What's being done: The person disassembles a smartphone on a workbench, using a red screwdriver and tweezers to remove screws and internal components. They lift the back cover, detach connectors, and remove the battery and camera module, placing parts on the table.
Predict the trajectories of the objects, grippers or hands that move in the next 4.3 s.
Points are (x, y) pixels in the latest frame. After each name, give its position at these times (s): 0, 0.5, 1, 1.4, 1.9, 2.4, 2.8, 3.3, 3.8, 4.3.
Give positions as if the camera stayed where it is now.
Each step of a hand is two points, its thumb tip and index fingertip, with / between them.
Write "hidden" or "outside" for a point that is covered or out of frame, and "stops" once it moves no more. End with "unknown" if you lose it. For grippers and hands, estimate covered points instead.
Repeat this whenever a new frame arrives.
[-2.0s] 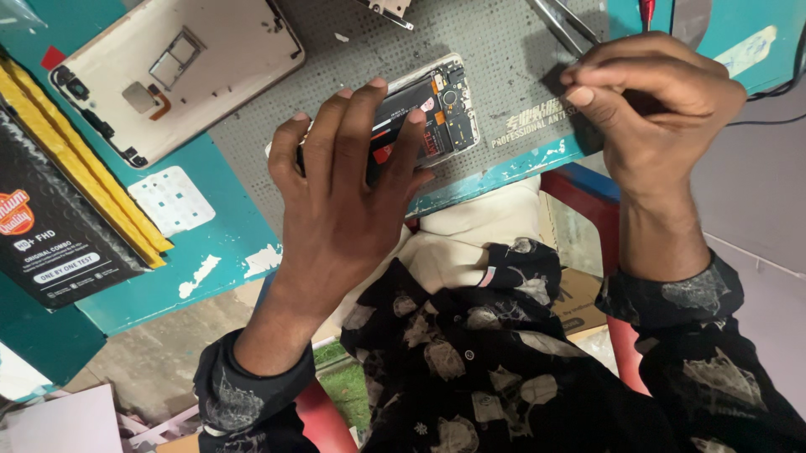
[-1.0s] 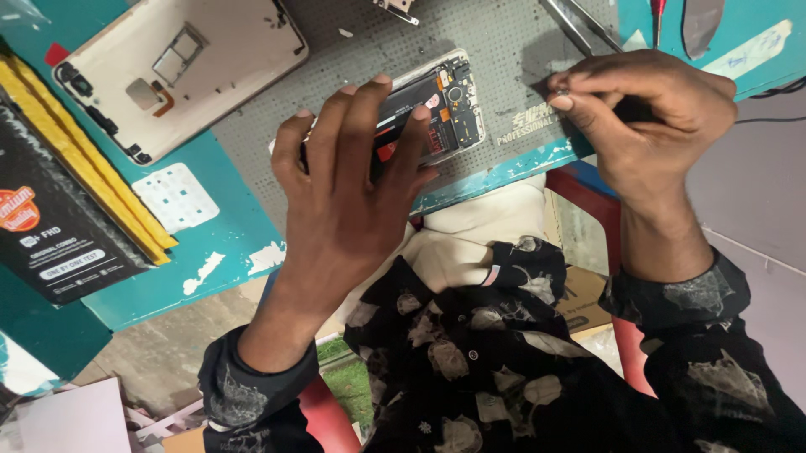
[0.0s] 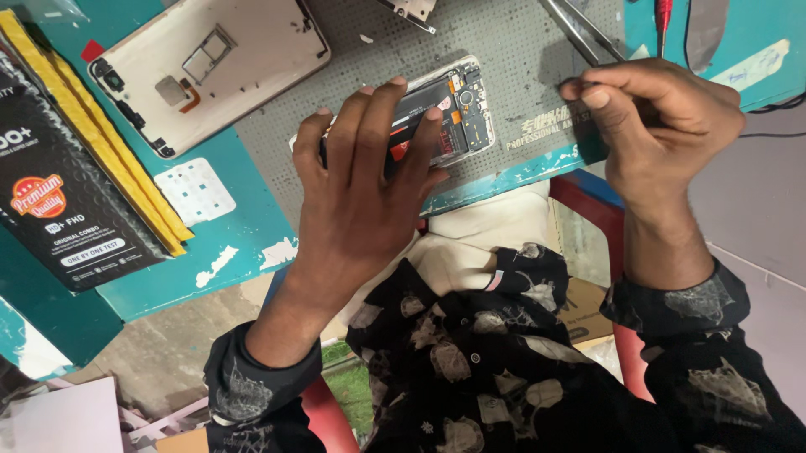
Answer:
metal tweezers: (583, 29) (583, 29) (583, 29) (583, 29) (589, 4) outside (560, 13) stops
left hand: (443, 175)/(424, 119) (444, 187)/(420, 120) (441, 177)/(407, 110) (441, 177)/(413, 120) (450, 175)/(413, 108) (450, 175)/(417, 105) (447, 173)/(425, 107) (444, 166)/(428, 111) (451, 168)/(430, 107) (449, 168)/(421, 106)
right hand: (594, 79)/(593, 73) (589, 83)/(595, 94) (604, 8)/(603, 25) outside (589, 37)/(624, 8) (631, 6)/outside (559, 59)/(595, 20) (489, 139)/(499, 100) (555, 68)/(557, 58) outside

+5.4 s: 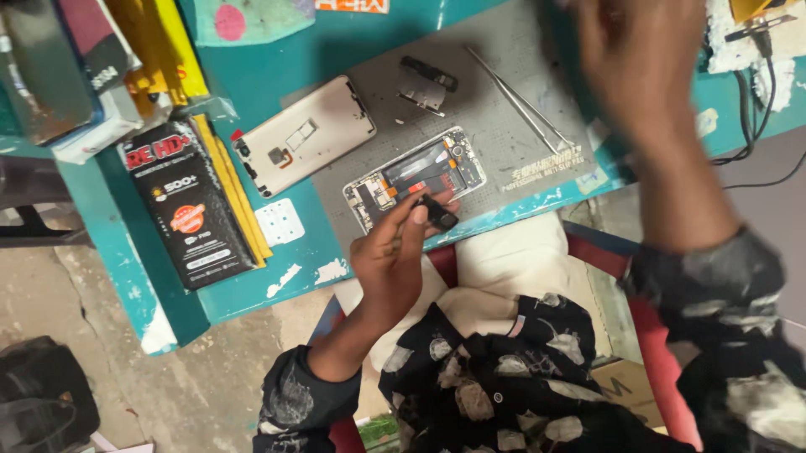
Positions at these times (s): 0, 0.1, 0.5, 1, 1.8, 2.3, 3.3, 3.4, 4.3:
black phone speaker module: (437, 213) (440, 212) (431, 198) (425, 183) (455, 211) stops
black and green brush: hidden hidden hidden (580, 147) (551, 187) (530, 192) (526, 180) (539, 159) (545, 167)
left hand: (421, 215)/(428, 190) (421, 210)/(429, 186) (415, 209)/(431, 181) (425, 207)/(420, 166) (461, 224)/(450, 188) (461, 221)/(452, 185) (462, 222)/(446, 185) (461, 221)/(447, 186) (456, 218)/(450, 181)

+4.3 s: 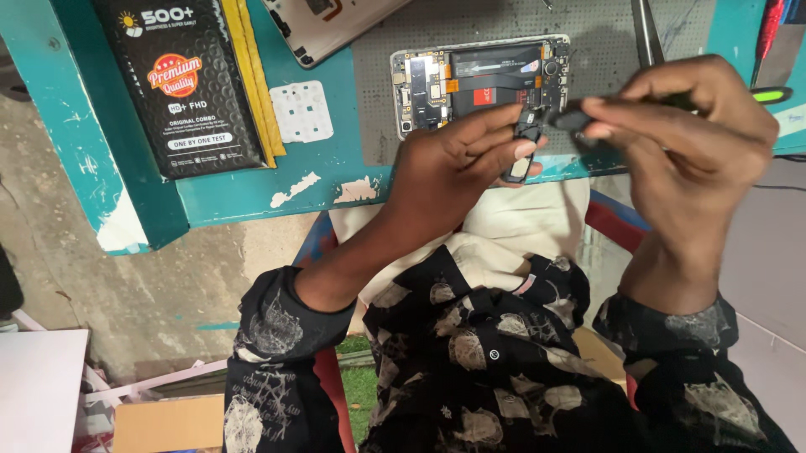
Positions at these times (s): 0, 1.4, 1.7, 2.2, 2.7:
black and green brush: (670, 107) (646, 125) (627, 134) (642, 127) (679, 112)
left hand: (521, 151)/(520, 103) (514, 135)/(523, 120) (515, 134)/(521, 125) (517, 142)/(517, 130) (516, 144)/(517, 124)
right hand: (599, 115)/(590, 104) (552, 143)/(541, 145) (541, 136)/(530, 148) (574, 139)/(555, 152) (612, 122)/(601, 125)

